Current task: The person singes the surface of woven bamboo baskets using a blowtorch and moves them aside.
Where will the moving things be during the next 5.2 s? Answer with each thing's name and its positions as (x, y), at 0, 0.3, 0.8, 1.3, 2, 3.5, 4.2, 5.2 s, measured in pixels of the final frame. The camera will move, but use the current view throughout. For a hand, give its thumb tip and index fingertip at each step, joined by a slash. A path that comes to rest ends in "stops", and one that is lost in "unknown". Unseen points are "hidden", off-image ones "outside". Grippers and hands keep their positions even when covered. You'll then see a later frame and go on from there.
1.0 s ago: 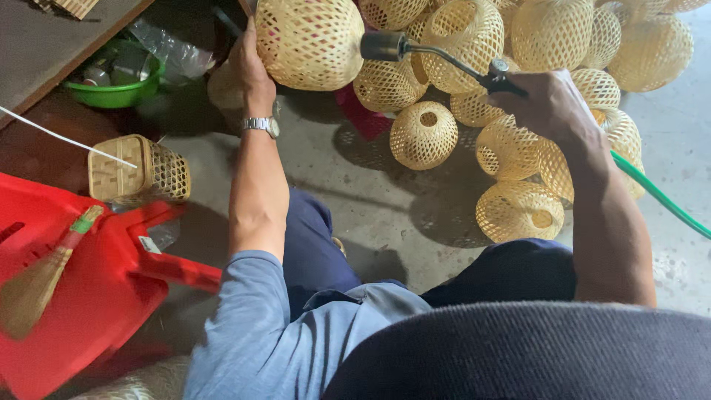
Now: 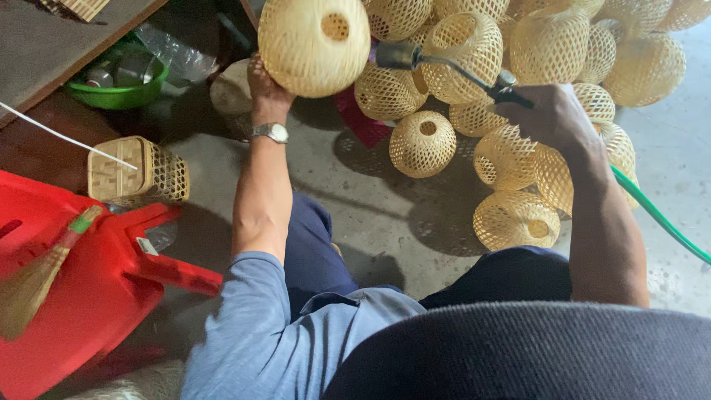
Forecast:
blowtorch with green hose: (480, 83) (466, 89) (466, 79) (650, 45) (635, 43) (547, 38) (587, 48) (615, 76)
round woven bamboo basket: (314, 44) (320, 30) (343, 39) (483, 29) (577, 23) (707, 82) stops
left hand: (263, 47)/(277, 37) (276, 42)/(288, 29) (326, 47)/(327, 50) (431, 47)/(426, 42) (491, 52)/(500, 13) (590, 77)/(566, 64) (574, 92)/(585, 74) (592, 113)/(593, 128)
right hand: (501, 109)/(502, 101) (491, 111)/(492, 98) (490, 102)/(495, 93) (640, 63)/(635, 64) (623, 69)/(626, 70) (548, 100)/(563, 98) (616, 74)/(599, 77) (632, 75)/(622, 108)

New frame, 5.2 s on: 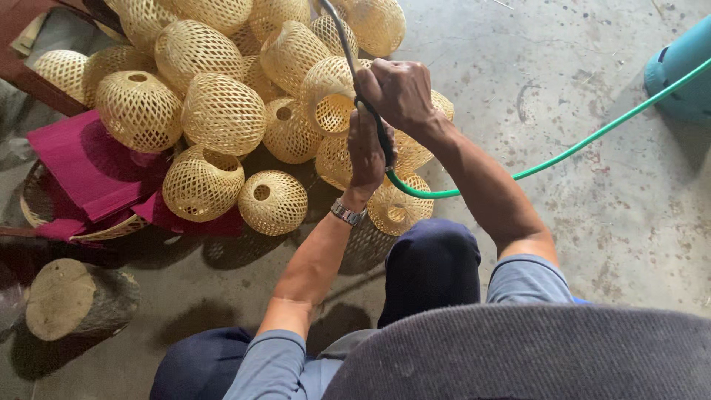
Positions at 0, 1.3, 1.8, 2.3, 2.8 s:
blowtorch with green hose: (355, 76) (351, 63) (372, 88) (397, 90) (405, 64)
left hand: (366, 109)/(379, 114) (410, 101)/(401, 95) (426, 115)/(414, 114) (448, 119)/(440, 126) (458, 83)/(448, 98)
right hand: (363, 69)/(382, 89) (398, 266)/(406, 263) (505, 295)/(501, 305) (519, 316)/(516, 334) (561, 292)/(549, 297)

